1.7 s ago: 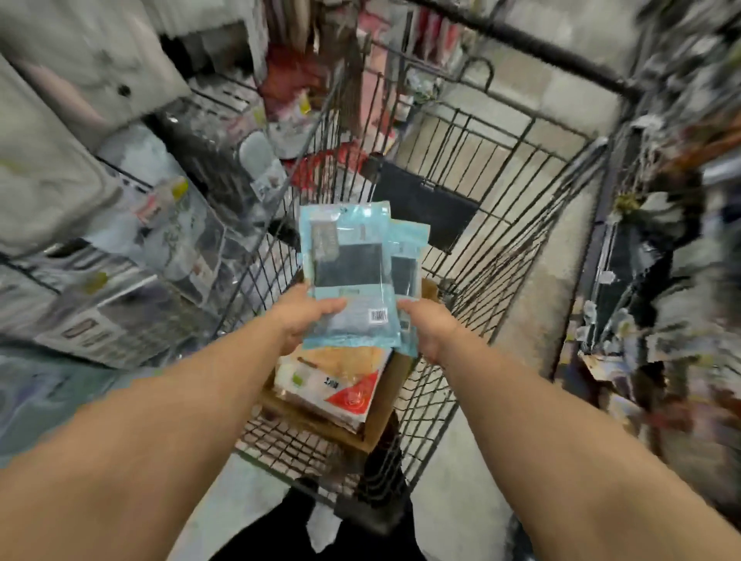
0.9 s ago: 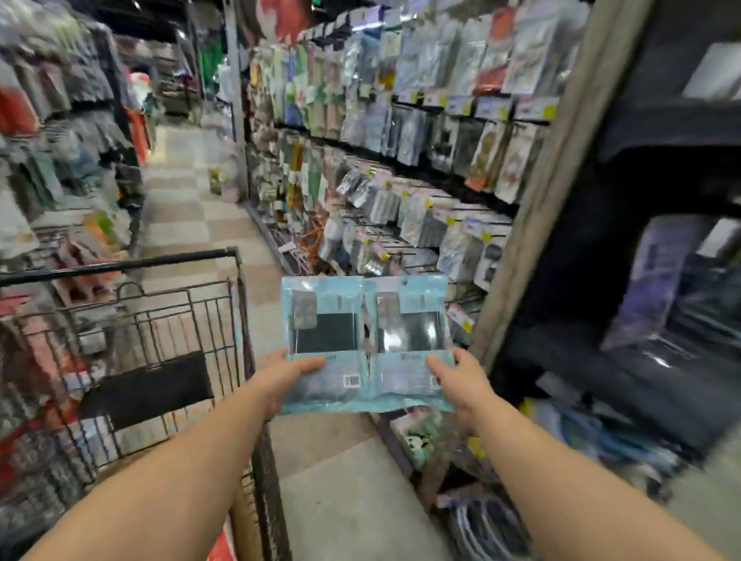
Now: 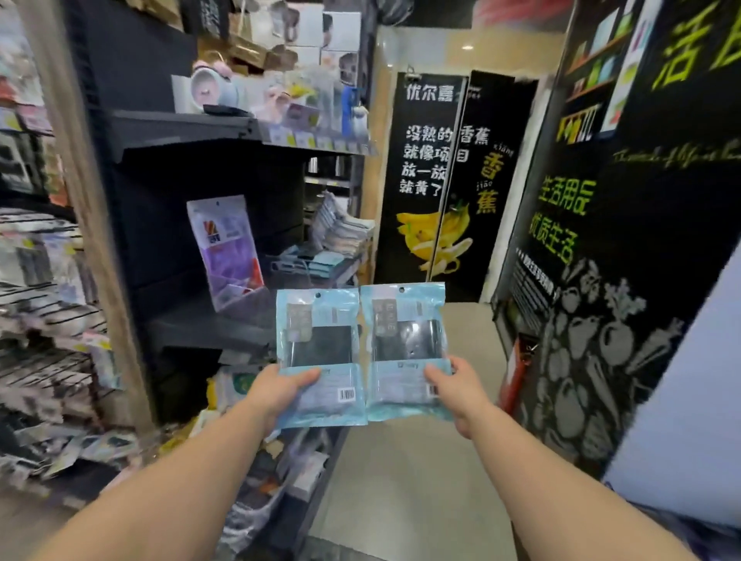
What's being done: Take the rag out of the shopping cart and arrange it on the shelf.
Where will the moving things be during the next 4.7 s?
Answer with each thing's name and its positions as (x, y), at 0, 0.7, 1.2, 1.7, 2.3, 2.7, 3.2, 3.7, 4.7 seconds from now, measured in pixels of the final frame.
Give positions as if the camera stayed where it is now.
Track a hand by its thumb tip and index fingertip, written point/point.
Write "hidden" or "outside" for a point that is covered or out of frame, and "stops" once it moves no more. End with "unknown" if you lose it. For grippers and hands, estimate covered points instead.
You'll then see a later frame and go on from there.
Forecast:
light blue packet with dark cloth: (320, 356) (360, 296) (354, 291) (360, 286) (291, 267) (251, 264) (226, 263) (229, 269) (265, 257)
light blue packet with dark cloth: (405, 350) (427, 288) (416, 277) (424, 259) (368, 238) (347, 232) (316, 235) (312, 254) (339, 252)
left hand: (324, 376)/(316, 376) (367, 287)/(352, 288) (372, 280)/(365, 282) (395, 273)/(389, 276) (341, 250)/(327, 255) (311, 245)/(299, 249) (311, 233)/(287, 244) (309, 239)/(297, 245) (325, 240)/(320, 240)
right hand: (426, 368)/(434, 360) (439, 297)/(445, 291) (429, 281)/(431, 279) (437, 262)/(436, 261) (380, 240)/(379, 239) (359, 234)/(357, 233) (330, 231)/(326, 231) (324, 245)/(320, 246) (334, 230)/(328, 226)

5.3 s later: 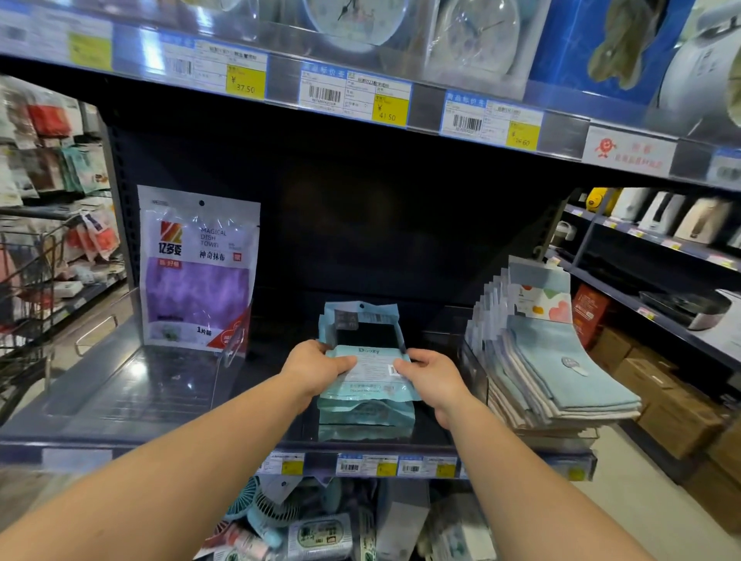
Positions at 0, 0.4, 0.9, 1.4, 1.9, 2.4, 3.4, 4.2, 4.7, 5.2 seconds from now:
left hand: (356, 358)/(341, 355) (353, 356)/(343, 360) (355, 344)/(329, 352) (251, 339)/(223, 316) outside outside outside outside outside outside
right hand: (394, 363)/(404, 354) (397, 361)/(386, 364) (396, 352)/(408, 344) (276, 328)/(293, 299) outside/(5, 339) outside outside outside outside outside

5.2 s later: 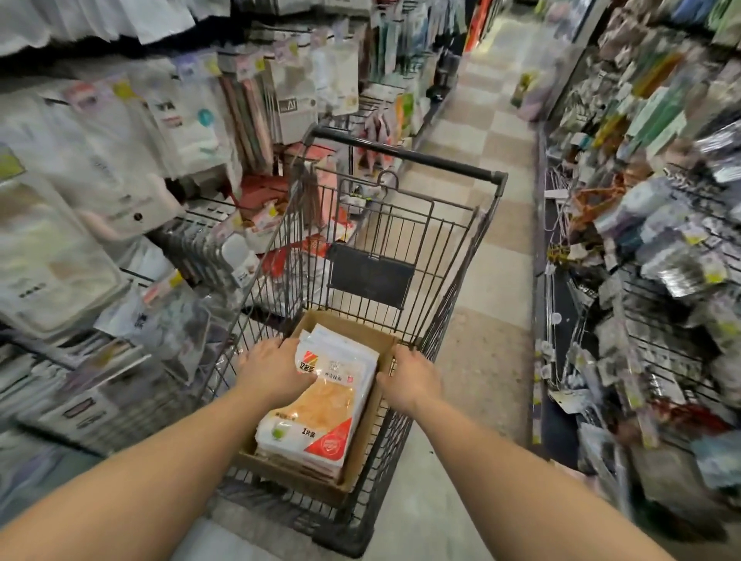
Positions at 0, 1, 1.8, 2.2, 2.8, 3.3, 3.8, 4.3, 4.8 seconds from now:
orange dish towel packet: (322, 401) (316, 394) (327, 408) (351, 415) (350, 395) (392, 329) (546, 320) outside hidden
purple dish towel packet: hidden hidden (291, 368) (310, 372) (299, 369) (332, 292) (456, 254) (728, 454) hidden
left hand: (323, 371)/(298, 336) (297, 401)/(284, 386) (295, 391)/(292, 386) (304, 387)/(295, 381) (295, 375)/(299, 369) (326, 300)/(329, 296) (456, 256)/(455, 252) (701, 447)/(702, 441) unknown
right hand: (379, 370)/(392, 346) (339, 402)/(353, 394) (351, 399)/(358, 404) (373, 411)/(379, 414) (375, 403)/(375, 395) (416, 345)/(417, 333) (577, 338)/(576, 335) outside unknown

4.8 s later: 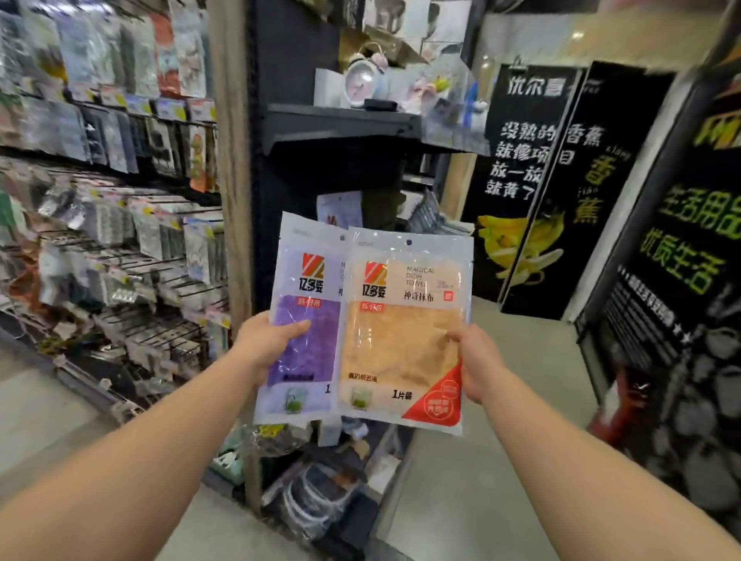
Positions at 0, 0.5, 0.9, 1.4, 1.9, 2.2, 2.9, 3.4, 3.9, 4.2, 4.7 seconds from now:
orange dish towel packet: (403, 330) (474, 312) (491, 283) (476, 270) (483, 259) (471, 257) (415, 238) (377, 247) (358, 236) (352, 244) (347, 244)
purple dish towel packet: (308, 322) (387, 294) (415, 266) (410, 260) (429, 259) (424, 261) (360, 252) (356, 256) (364, 265) (378, 264) (392, 256)
left hand: (304, 324)/(300, 323) (388, 296)/(384, 292) (415, 268)/(412, 266) (410, 261)/(406, 258) (424, 261)/(420, 258) (419, 262)/(413, 260) (351, 254)/(340, 254) (346, 262)/(340, 259) (358, 272)/(351, 271) (378, 266)/(359, 270) (399, 258)/(368, 268)
right hand: (434, 329)/(434, 327) (507, 319)/(506, 313) (521, 287)/(520, 281) (508, 274)/(505, 269) (509, 257)/(504, 254) (495, 252)/(491, 249) (437, 234)/(433, 232) (392, 238)/(386, 239) (374, 240)/(371, 237) (365, 242)/(364, 239) (359, 242)/(358, 242)

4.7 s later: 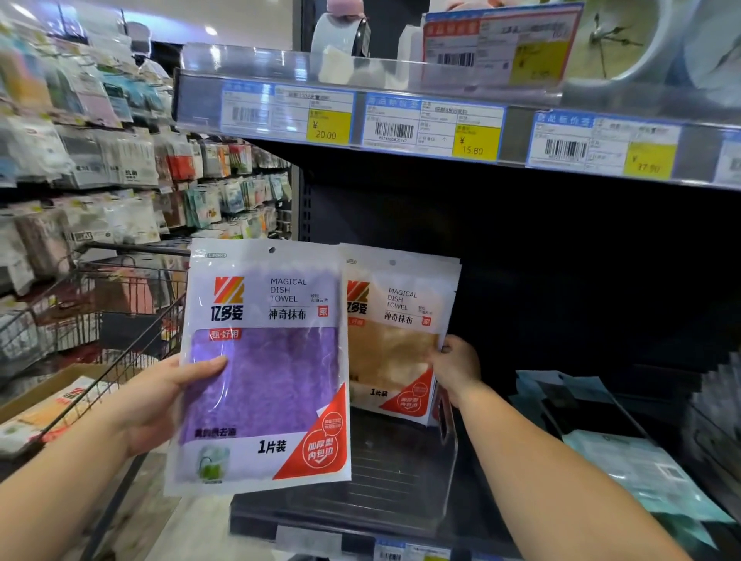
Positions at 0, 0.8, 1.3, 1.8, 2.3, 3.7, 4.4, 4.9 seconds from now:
orange dish towel packet: (394, 333) (445, 318) hidden hidden hidden hidden hidden hidden
purple dish towel packet: (264, 365) (361, 342) (380, 337) (387, 333) (387, 334) (327, 344) hidden hidden
left hand: (235, 373)/(243, 361) (327, 344)/(326, 335) (342, 320)/(328, 318) (343, 318)/(335, 316) (350, 335)/(343, 319) (41, 391)/(14, 371) outside outside
right hand: (424, 343)/(422, 342) (437, 302)/(418, 319) (433, 347)/(433, 341) (437, 346)/(437, 347) (432, 345)/(440, 332) (57, 386)/(73, 350) outside outside/(4, 328)

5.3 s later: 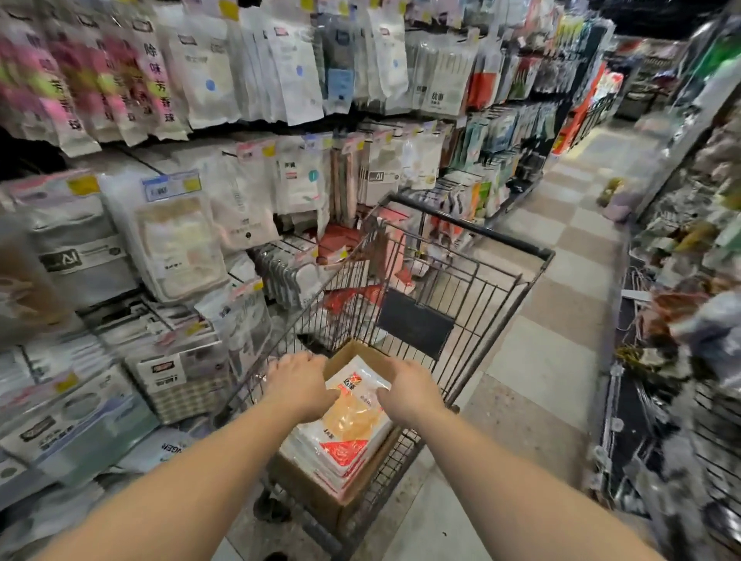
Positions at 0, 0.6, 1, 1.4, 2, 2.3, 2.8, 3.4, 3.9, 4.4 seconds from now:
orange dish towel packet: (350, 411) (350, 411) (350, 411) (350, 406) (368, 425) (377, 430) (371, 428) (448, 345) (617, 388) hidden
purple dish towel packet: hidden hidden hidden hidden (333, 392) (340, 400) (332, 398) (384, 313) (499, 301) outside
left hand: (343, 389)/(324, 362) (336, 365)/(328, 351) (328, 404)/(325, 391) (321, 430)/(326, 408) (331, 415)/(326, 399) (334, 410)/(329, 400) (333, 394)/(333, 397) (363, 309)/(371, 304) (487, 286)/(489, 281) outside
right hand: (378, 389)/(385, 358) (371, 376)/(386, 365) (361, 415)/(374, 415) (355, 423)/(370, 426) (385, 430)/(387, 430) (397, 440)/(401, 437) (392, 436)/(394, 432) (455, 366)/(455, 361) (657, 423)/(650, 404) unknown

